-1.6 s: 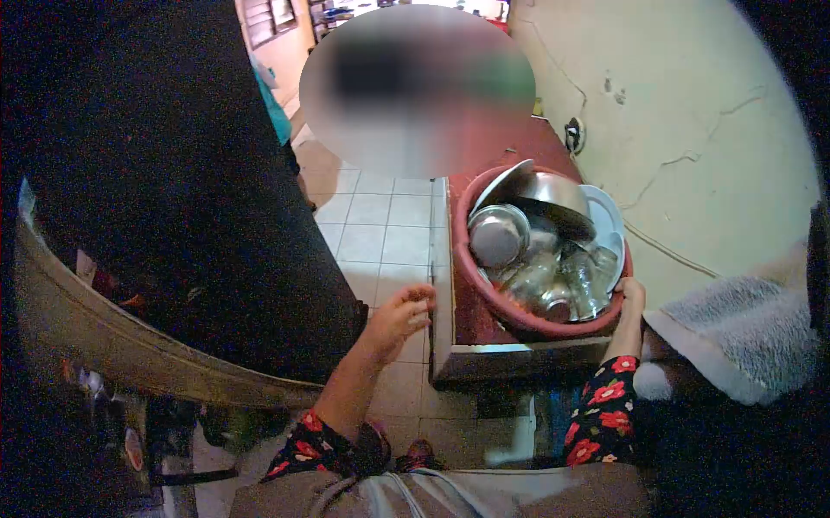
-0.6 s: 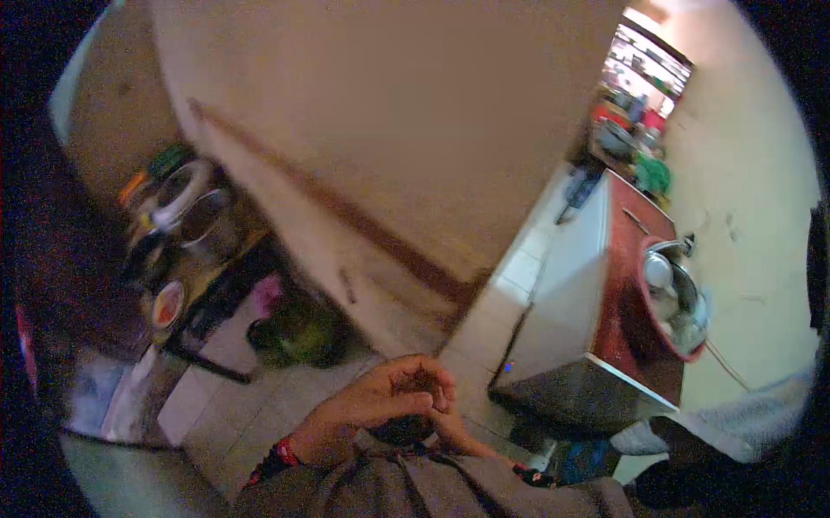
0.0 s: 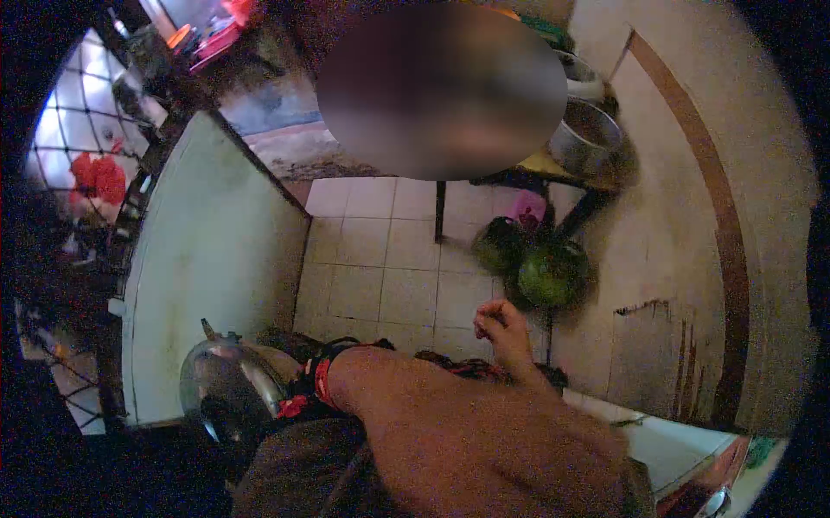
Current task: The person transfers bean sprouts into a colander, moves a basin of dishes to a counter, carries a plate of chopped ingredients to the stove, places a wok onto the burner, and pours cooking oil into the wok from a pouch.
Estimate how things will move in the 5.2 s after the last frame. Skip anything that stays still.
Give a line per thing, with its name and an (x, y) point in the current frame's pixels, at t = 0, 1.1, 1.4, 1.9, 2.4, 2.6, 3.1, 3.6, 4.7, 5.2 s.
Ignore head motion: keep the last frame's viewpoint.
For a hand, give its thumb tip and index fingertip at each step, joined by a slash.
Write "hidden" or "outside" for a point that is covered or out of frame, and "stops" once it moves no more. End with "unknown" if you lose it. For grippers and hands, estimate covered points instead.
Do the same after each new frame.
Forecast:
blue-rimmed plate of chopped ingredients: (491, 149) (491, 149) (491, 149) (491, 152) (491, 148) (508, 189) (424, 126) (345, 56) (325, 68) (340, 69)
left hand: (530, 475)/(558, 466) (306, 135)/(308, 137) (308, 78)/(309, 80) (319, 39)/(321, 40) (332, 25)/(333, 26) (351, 23)/(352, 25) (348, 33)/(349, 36) (332, 39)/(350, 43) (323, 55)/(338, 60) (351, 59)/(359, 62)
right hand: (479, 319)/(482, 313) (371, 118)/(373, 118) (377, 96)/(378, 95) (460, 136)/(456, 137) (463, 133)/(471, 138) (477, 176)/(481, 186) (394, 124)/(393, 128) (321, 72)/(324, 76) (298, 79)/(305, 83) (311, 68)/(314, 74)

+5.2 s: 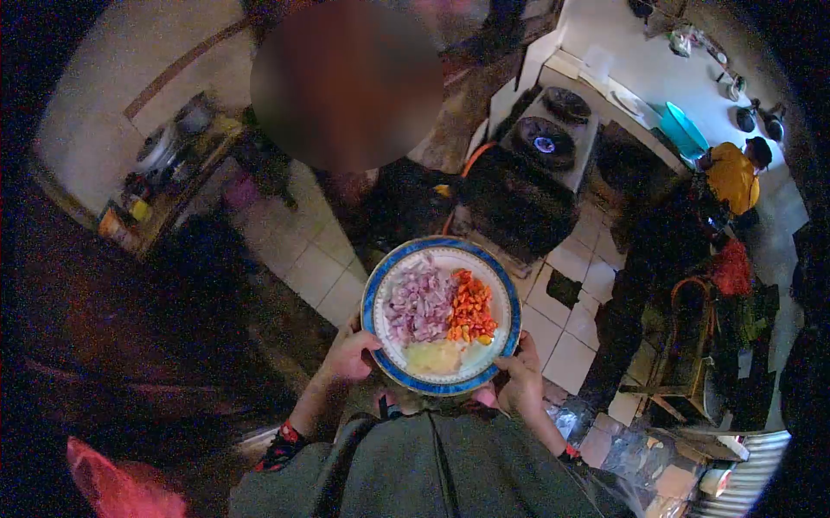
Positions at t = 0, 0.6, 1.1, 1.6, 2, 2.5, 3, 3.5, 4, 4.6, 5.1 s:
blue-rimmed plate of chopped ingredients: (441, 315) (390, 292) (404, 311) (391, 296) (431, 212) (558, 152) (550, 104) (536, 100) (527, 81) hidden hidden
left hand: (375, 355)/(383, 314) (336, 326)/(338, 292) (350, 337)/(353, 299) (344, 338)/(342, 304) (384, 248)/(383, 218) (530, 190)/(522, 183) (552, 170)/(540, 166) (533, 135)/(524, 134) (556, 151)/(543, 150) (610, 206)/(598, 207) (684, 377)/(678, 387)
right hand: (496, 362)/(503, 335) (457, 330)/(459, 306) (466, 355)/(474, 332) (458, 310)/(461, 296) (490, 232)/(487, 226) (594, 174)/(590, 170) (577, 115)/(574, 116) (556, 113)/(553, 113) (541, 88)/(538, 88) (518, 103)/(516, 99) (603, 350)/(599, 352)

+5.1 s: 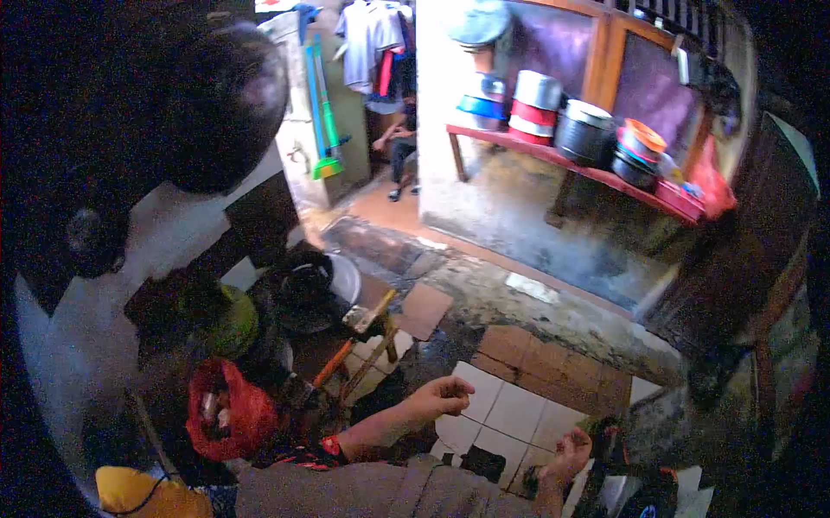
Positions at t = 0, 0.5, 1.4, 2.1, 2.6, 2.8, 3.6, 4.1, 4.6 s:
black two-handled wok: (97, 223) (97, 223) (97, 223) (92, 219) (90, 216) (84, 212) (216, 141) (495, 325) (591, 369)
left hand: (467, 403)/(470, 394) (393, 321)/(392, 314) (161, 254)/(158, 255) (95, 267)/(104, 262) (97, 265)/(104, 260) (91, 259)/(88, 261) (162, 218)/(147, 202) (461, 340)/(492, 338) (514, 357)/(536, 346)
right hand: (567, 438)/(576, 433) (518, 366)/(522, 359) (409, 297)/(413, 295) (347, 308)/(352, 305) (348, 312)/(353, 308) (353, 316)/(358, 313) (409, 230)/(383, 229) (546, 370)/(510, 357) (565, 452)/(560, 447)

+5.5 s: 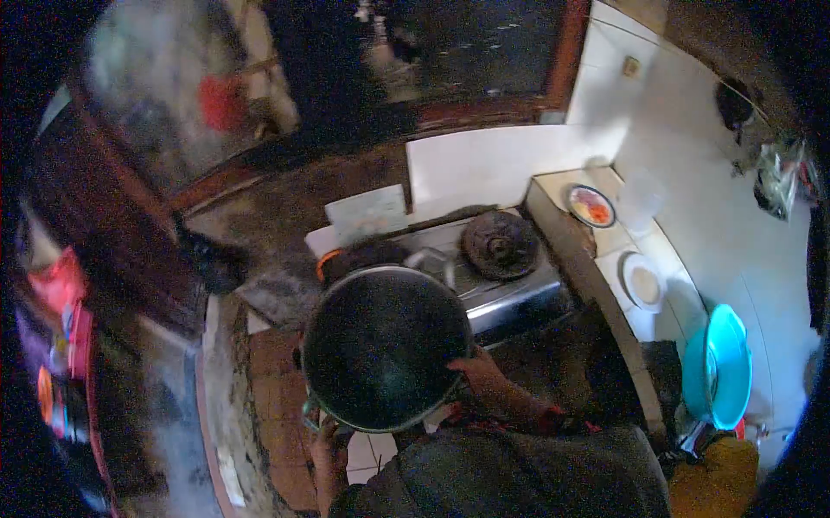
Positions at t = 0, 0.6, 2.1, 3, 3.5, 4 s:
black two-handled wok: (386, 347) (382, 266) (372, 261) stops
left hand: (331, 422)/(317, 404) (345, 323)/(338, 317) (303, 434)/(302, 428) (305, 511)/(298, 504) outside (180, 486)/(180, 482)
right hand: (449, 363)/(446, 348) (439, 269)/(444, 262) (378, 365)/(372, 350) (344, 388)/(339, 382) (267, 496)/(263, 491) (183, 441)/(182, 440)

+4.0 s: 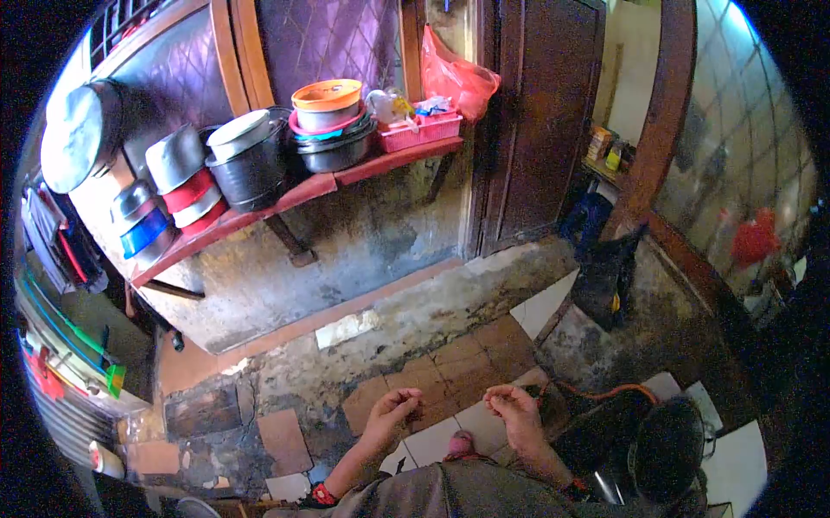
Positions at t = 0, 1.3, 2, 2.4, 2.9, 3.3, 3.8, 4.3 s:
left hand: (414, 400)/(417, 395) (425, 177)/(429, 177) (437, 161)/(439, 162) (443, 159)/(446, 162) (470, 158)/(472, 160) (521, 160)/(523, 157) (544, 157)/(545, 156) (567, 136)/(568, 136)
right hand: (495, 399)/(492, 394) (471, 186)/(469, 185) (434, 108)/(433, 103) (438, 108)/(437, 104) (497, 138)/(496, 133) (561, 149)/(562, 144) (588, 136)/(589, 133) (609, 132)/(609, 129)

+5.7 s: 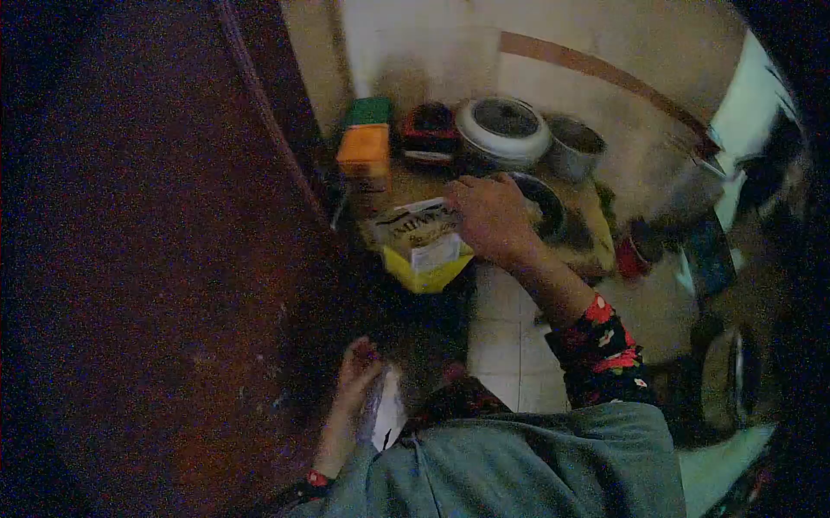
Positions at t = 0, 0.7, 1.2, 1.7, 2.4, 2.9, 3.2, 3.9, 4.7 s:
pouch of yellow cooking oil: (423, 243) outside outside outside hidden hidden hidden hidden hidden
left hand: (379, 363)/(368, 341) (461, 485)/(470, 463) outside outside outside unknown
right hand: (460, 208)/(460, 201) outside unknown

